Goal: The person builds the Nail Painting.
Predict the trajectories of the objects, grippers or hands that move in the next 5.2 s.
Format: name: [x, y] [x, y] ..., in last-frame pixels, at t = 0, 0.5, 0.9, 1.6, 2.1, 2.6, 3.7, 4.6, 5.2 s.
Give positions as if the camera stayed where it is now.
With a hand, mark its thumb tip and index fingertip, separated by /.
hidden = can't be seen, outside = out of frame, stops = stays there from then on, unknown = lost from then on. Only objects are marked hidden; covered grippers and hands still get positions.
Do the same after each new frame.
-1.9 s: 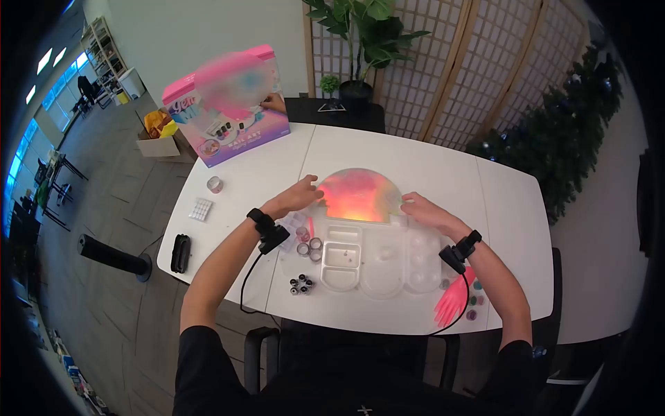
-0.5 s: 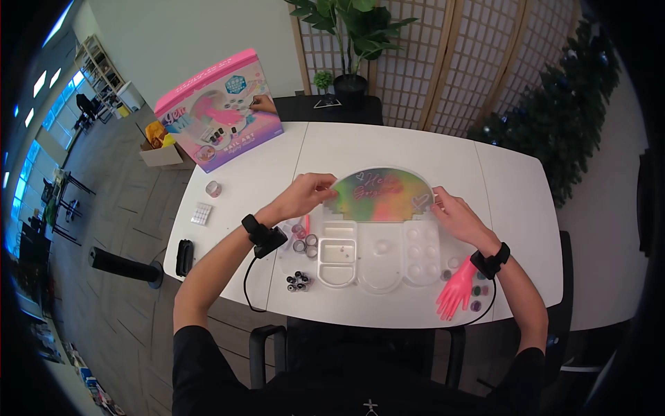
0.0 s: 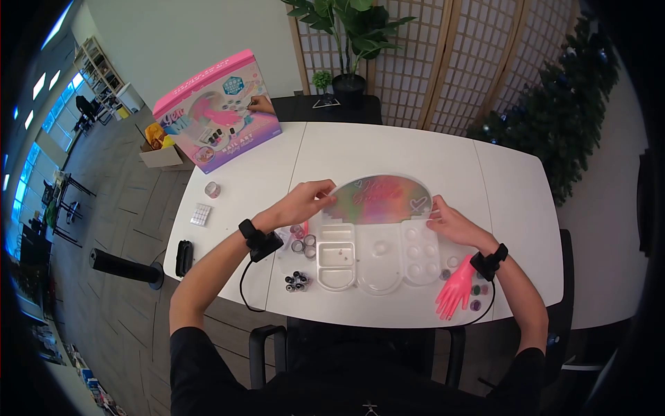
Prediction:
small pink nail tool: [306, 227] [306, 227] [306, 227] [306, 227] [306, 227] [306, 227] [339, 232] stops
left hand: [335, 200]/[334, 199] [327, 231]/[335, 215] [325, 228]/[333, 219] [327, 210]/[332, 206] [331, 212]/[331, 209] [301, 212]/[296, 213] [330, 238]/[327, 233] [321, 236]/[319, 207] [330, 233]/[328, 194]
right hand: [427, 223]/[428, 207] [425, 229]/[429, 215] [426, 228]/[428, 213] [436, 211]/[431, 203] [433, 214]/[435, 211] [439, 214]/[432, 200] [345, 240]/[351, 230] [363, 232]/[358, 223] [356, 233]/[349, 223]

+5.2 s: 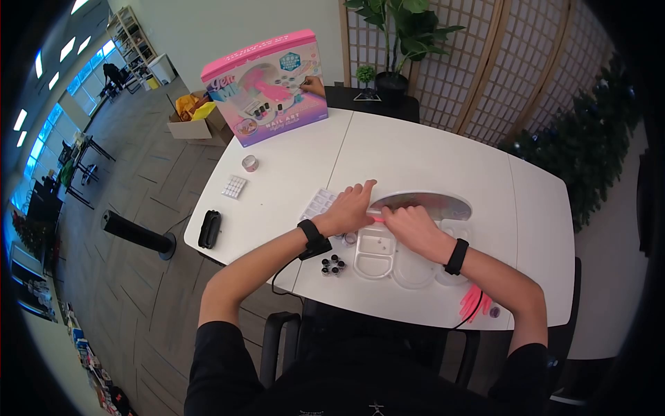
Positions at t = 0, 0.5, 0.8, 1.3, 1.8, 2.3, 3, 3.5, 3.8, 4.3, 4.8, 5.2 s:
clear compartment box of false nails: [318, 205] [318, 205] [318, 205] [319, 207] [324, 201] [323, 194] [379, 207] [383, 209] [384, 211] stops
left hand: [370, 222]/[373, 183] [362, 208]/[361, 176] [317, 204]/[306, 180] [310, 219]/[304, 191] [318, 216]/[313, 181] [312, 191]/[312, 182] [364, 206]/[357, 205] [368, 208]/[362, 194] [368, 212]/[363, 192] [368, 213]/[365, 186] [347, 219]/[352, 201] [327, 237]/[333, 233]
right hand: [397, 225]/[392, 213] [397, 230]/[396, 227] [392, 226]/[395, 226] [396, 228]/[394, 225] [398, 229]/[395, 225] [405, 228]/[401, 225] [403, 250]/[399, 245] [404, 253]/[396, 243] [405, 252]/[395, 235] [402, 253]/[394, 235] [402, 259]/[398, 242] [409, 278]/[406, 264]

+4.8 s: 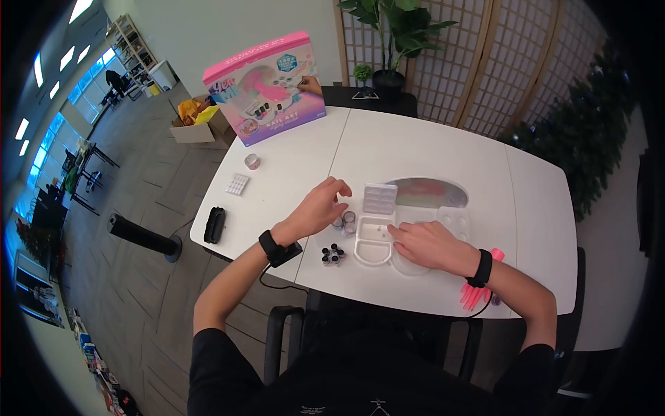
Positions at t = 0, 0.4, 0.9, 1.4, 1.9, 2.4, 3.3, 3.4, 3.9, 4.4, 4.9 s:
blue patterned nail foil roll: [338, 223] [337, 222] [362, 245] [377, 264] [391, 258] [404, 260] [398, 257] [398, 258] [402, 258] [398, 262] [385, 250]
left hand: [345, 209]/[350, 191] [327, 228]/[333, 223] [358, 261]/[353, 253] [376, 284]/[369, 270] [383, 274]/[383, 263] [400, 277]/[392, 268] [388, 261]/[390, 260] [388, 262]/[392, 263] [394, 268]/[399, 259] [390, 265]/[391, 264] [380, 246]/[379, 256]
right hand: [399, 245]/[395, 230] [405, 263]/[403, 249] [392, 275]/[387, 257] [383, 276]/[378, 270] [397, 265]/[395, 269] [408, 262]/[409, 271] [402, 273]/[402, 260] [399, 270]/[404, 261] [399, 266]/[408, 263] [396, 265]/[406, 265] [390, 256]/[394, 246]

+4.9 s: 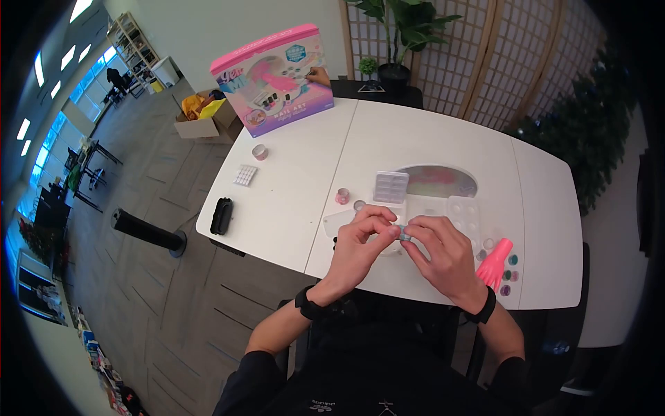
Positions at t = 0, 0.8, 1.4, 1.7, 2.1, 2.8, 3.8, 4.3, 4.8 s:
blue patterned nail foil roll: [402, 233] [374, 221] [373, 221] [374, 220] [374, 220] [374, 220] [374, 220] hidden hidden
pink patterned nail foil roll: [343, 196] [343, 196] [343, 196] [343, 196] [342, 196] [356, 192] [371, 197] [368, 208] [371, 229]
left hand: [395, 231]/[394, 242] [326, 216]/[336, 210] [324, 197]/[331, 189] [328, 196]/[340, 189] [333, 198]/[343, 193] [352, 197]/[355, 193] [366, 203]/[375, 198] [363, 197]/[373, 202] [367, 213]/[376, 223]
right hand: [405, 242]/[410, 230] [383, 222]/[387, 219] [383, 217]/[386, 220] [383, 217]/[386, 219] [382, 215]/[387, 218] [377, 208]/[365, 184] [376, 208]/[373, 191] [375, 222]/[369, 199] [382, 226]/[373, 210]

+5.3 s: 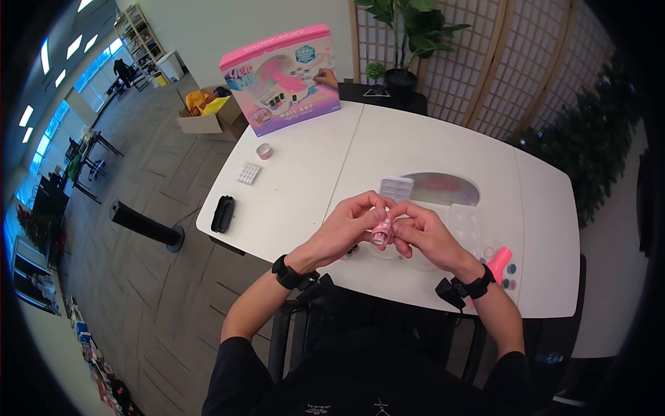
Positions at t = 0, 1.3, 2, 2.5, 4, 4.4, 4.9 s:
pink patterned nail foil roll: [381, 233] [396, 218] [394, 221] [392, 228] [397, 220] [392, 213] [380, 216]
left hand: [381, 207]/[384, 218] [388, 231]/[388, 218] [388, 231]/[384, 229] [382, 226]/[379, 227] [389, 224]/[390, 225] [381, 216]/[385, 212] [370, 236]/[377, 222]
right hand: [392, 224]/[383, 223] [398, 234]/[396, 223] [399, 235]/[397, 228] [399, 245]/[389, 228] [404, 231]/[403, 219] [398, 221]/[397, 210] [393, 223]/[391, 217]

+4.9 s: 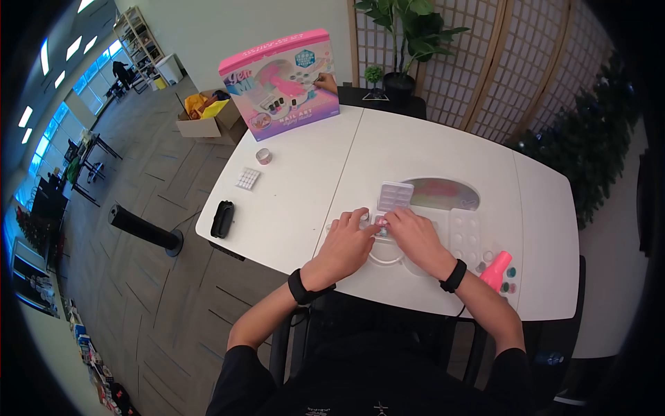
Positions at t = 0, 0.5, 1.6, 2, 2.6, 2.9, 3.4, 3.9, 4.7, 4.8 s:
silvery white nail foil roll: hidden hidden hidden hidden hidden [364, 216] [364, 216] [364, 219] [388, 221] [391, 220]
left hand: [370, 241]/[377, 227] [372, 235]/[380, 221] [372, 230]/[379, 217] [373, 229]/[380, 218] [371, 235]/[379, 224] [364, 231]/[373, 224] [352, 232]/[361, 226] [357, 234]/[360, 230] [380, 233]/[382, 228] [384, 231]/[388, 228]
right hand: [393, 228]/[391, 222] [392, 230]/[390, 225] [391, 228]/[390, 223] [395, 228]/[394, 225] [391, 233]/[387, 222] [391, 235]/[385, 226] [394, 237]/[384, 222] [386, 240]/[379, 227] [388, 229]/[398, 228] [390, 229]/[400, 227]

